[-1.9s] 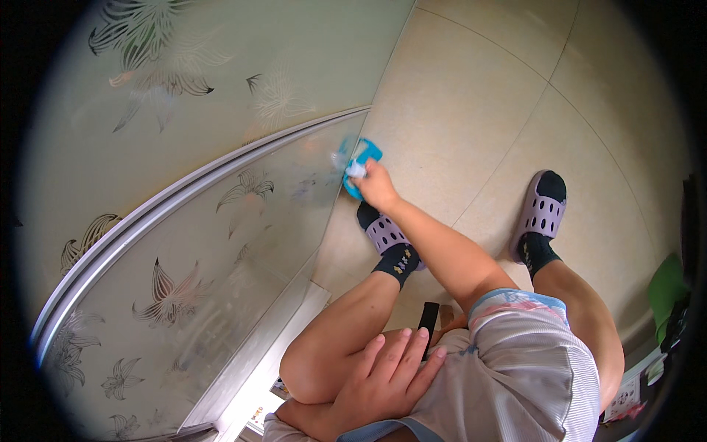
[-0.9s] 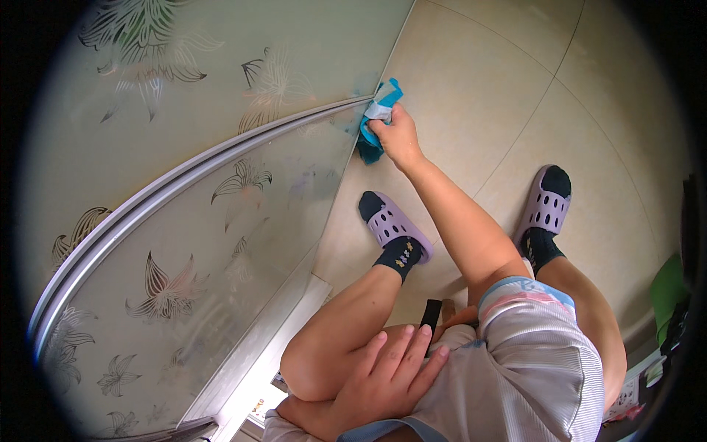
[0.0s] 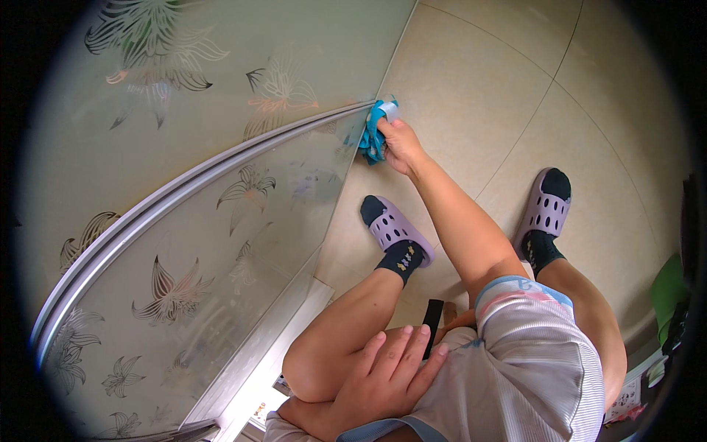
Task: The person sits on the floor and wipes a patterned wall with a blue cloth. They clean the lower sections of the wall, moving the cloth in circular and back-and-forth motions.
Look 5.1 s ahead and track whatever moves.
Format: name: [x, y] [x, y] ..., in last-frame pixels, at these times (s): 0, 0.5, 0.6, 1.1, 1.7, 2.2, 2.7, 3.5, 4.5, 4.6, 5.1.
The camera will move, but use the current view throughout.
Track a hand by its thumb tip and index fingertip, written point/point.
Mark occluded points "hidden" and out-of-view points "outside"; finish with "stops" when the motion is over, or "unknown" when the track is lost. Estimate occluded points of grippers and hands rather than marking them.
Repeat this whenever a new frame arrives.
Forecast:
blue and grey cloth: [377, 130] [390, 88] [386, 96] [405, 47] [425, 39] [621, 74] [607, 381] hidden hidden hidden hidden
small wooden stool: [453, 316] [453, 316] [453, 316] [453, 316] [453, 316] [464, 312] [474, 307] [518, 273] hidden hidden [552, 225]
left hand: [419, 370]/[437, 348] [419, 368]/[438, 346] [418, 366]/[438, 344] [423, 364]/[442, 341] [430, 374]/[449, 349] [483, 371]/[511, 352] [493, 269]/[497, 255] [507, 289]/[508, 281] [562, 234]/[562, 218] [556, 238]/[556, 227] [553, 256]/[553, 253]
right hand: [373, 116]/[370, 120] [388, 77]/[388, 84] [383, 89]/[383, 95] [408, 32]/[409, 43] [424, 12]/[427, 20] [618, 44]/[618, 45] unknown

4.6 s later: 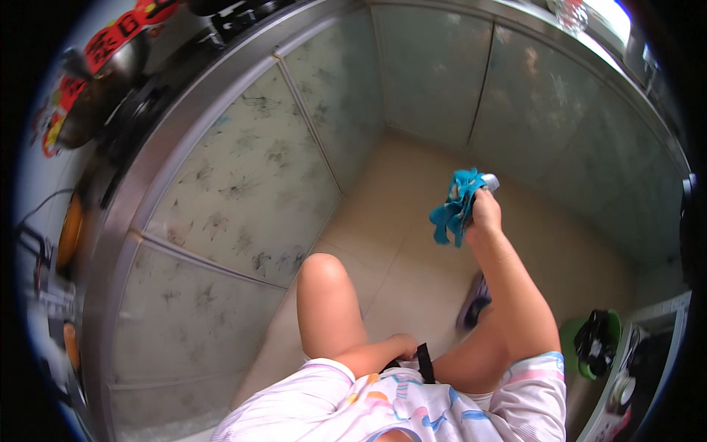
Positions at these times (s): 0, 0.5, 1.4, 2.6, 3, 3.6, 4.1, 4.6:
blue and grey cloth: [457, 207] [441, 220] [441, 152] [404, 141] [413, 133] [411, 150] [393, 130] [283, 74]
small wooden stool: hidden [400, 352] hidden [414, 316] [414, 316] [414, 316] [414, 316] hidden
left hand: [408, 360]/[409, 355] [412, 373]/[413, 373] [415, 332]/[410, 331] [354, 118]/[362, 121] [369, 167]/[351, 153] [364, 134]/[375, 131] [373, 121]/[370, 115] [435, 194]/[440, 198]
right hand: [472, 188]/[466, 187] [459, 206]/[449, 206] [460, 130]/[440, 132] [445, 121]/[410, 115] [449, 106]/[420, 93] [451, 131]/[429, 134] [405, 130]/[405, 122] [264, 110]/[272, 85]

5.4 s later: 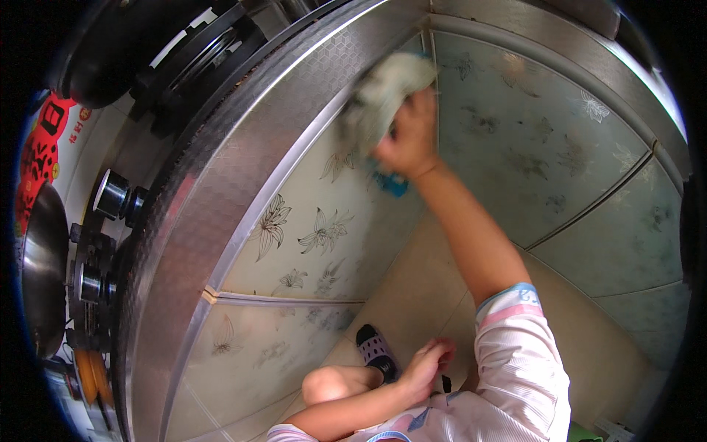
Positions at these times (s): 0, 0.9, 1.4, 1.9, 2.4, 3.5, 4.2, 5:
blue and grey cloth: [384, 102] [249, 254] [402, 65] [284, 232] [371, 95] [255, 294] [399, 95] [413, 90]
left hand: [447, 344]/[454, 344] [477, 344]/[478, 330] [479, 328]/[482, 332] [470, 324]/[479, 325] [473, 324]/[478, 327] [488, 340]/[489, 331] [470, 323]/[475, 329] [471, 317]/[477, 325]
right hand: [368, 126]/[382, 95] [263, 286]/[261, 268] [398, 77]/[406, 71] [293, 244]/[302, 223] [380, 114]/[378, 96] [255, 315]/[229, 297] [378, 95]/[391, 72] [409, 58]/[412, 39]

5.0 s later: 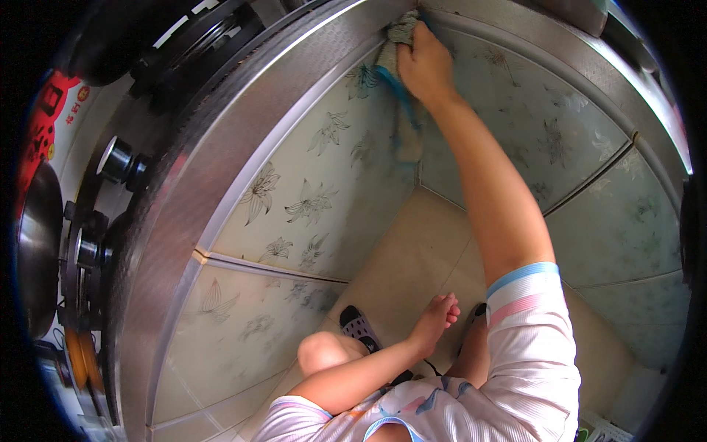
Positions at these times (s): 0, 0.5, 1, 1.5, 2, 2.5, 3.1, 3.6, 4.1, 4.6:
blue and grey cloth: [400, 77] [293, 181] [345, 112] [373, 75] [288, 210] [405, 97] [190, 350] [235, 265] [241, 292] [209, 304]
left hand: [451, 295]/[457, 304] [456, 310]/[461, 307] [447, 298]/[453, 305] [455, 303]/[459, 309] [444, 306]/[447, 310] [463, 303]/[465, 316] [481, 340]/[491, 337] [468, 314]/[474, 304] [476, 311]/[477, 296] [473, 316]/[481, 306]
right hand: [398, 49]/[402, 32] [262, 239]/[244, 195] [336, 128]/[332, 103] [344, 111]/[350, 90] [299, 183]/[294, 158] [387, 64]/[388, 45] [199, 386]/[172, 383] [236, 297]/[202, 289] [248, 286]/[211, 277] [226, 313]/[196, 308]

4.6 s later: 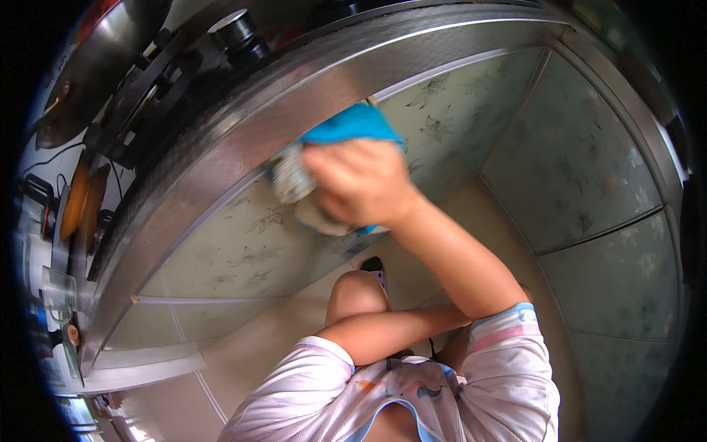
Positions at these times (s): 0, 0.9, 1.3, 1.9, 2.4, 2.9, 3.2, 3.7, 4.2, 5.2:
blue and grey cloth: [329, 160] [393, 140] [393, 131] [493, 111] [478, 94] [431, 121] [504, 120] [392, 181] [506, 127] [489, 155]
left hand: [503, 301]/[511, 296] [496, 304]/[502, 300] [492, 301]/[496, 296] [486, 274]/[489, 290] [485, 307]/[486, 304] [457, 352]/[454, 344] [454, 348]/[457, 334] [462, 352]/[462, 339] [439, 342]/[450, 334] [436, 324]/[447, 314]
right hand: [336, 180]/[319, 155] [371, 162]/[372, 123] [387, 139]/[380, 107] [530, 68]/[540, 51] [449, 114]/[465, 92] [412, 153]/[421, 130] [510, 90]/[527, 85] [371, 203]/[372, 192] [505, 122]/[510, 119] [486, 151]/[490, 149]

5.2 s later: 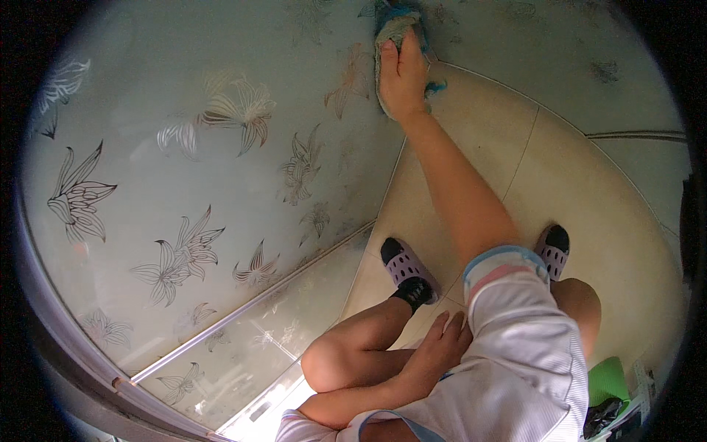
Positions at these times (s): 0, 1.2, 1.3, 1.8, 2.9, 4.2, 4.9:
blue and grey cloth: [397, 44] [397, 177] [387, 212] [418, 139] [396, 181] [420, 114] [425, 107]
left hand: [450, 346]/[464, 323] [434, 369]/[457, 333] [432, 372]/[458, 338] [449, 352]/[463, 321] [428, 350]/[442, 319] [425, 354]/[445, 325] [431, 354]/[457, 326]
right hand: [384, 44]/[392, 33] [396, 159]/[396, 161] [384, 192]/[386, 191] [416, 113]/[415, 115] [399, 153]/[395, 151] [423, 80]/[421, 78] [421, 75]/[427, 66]

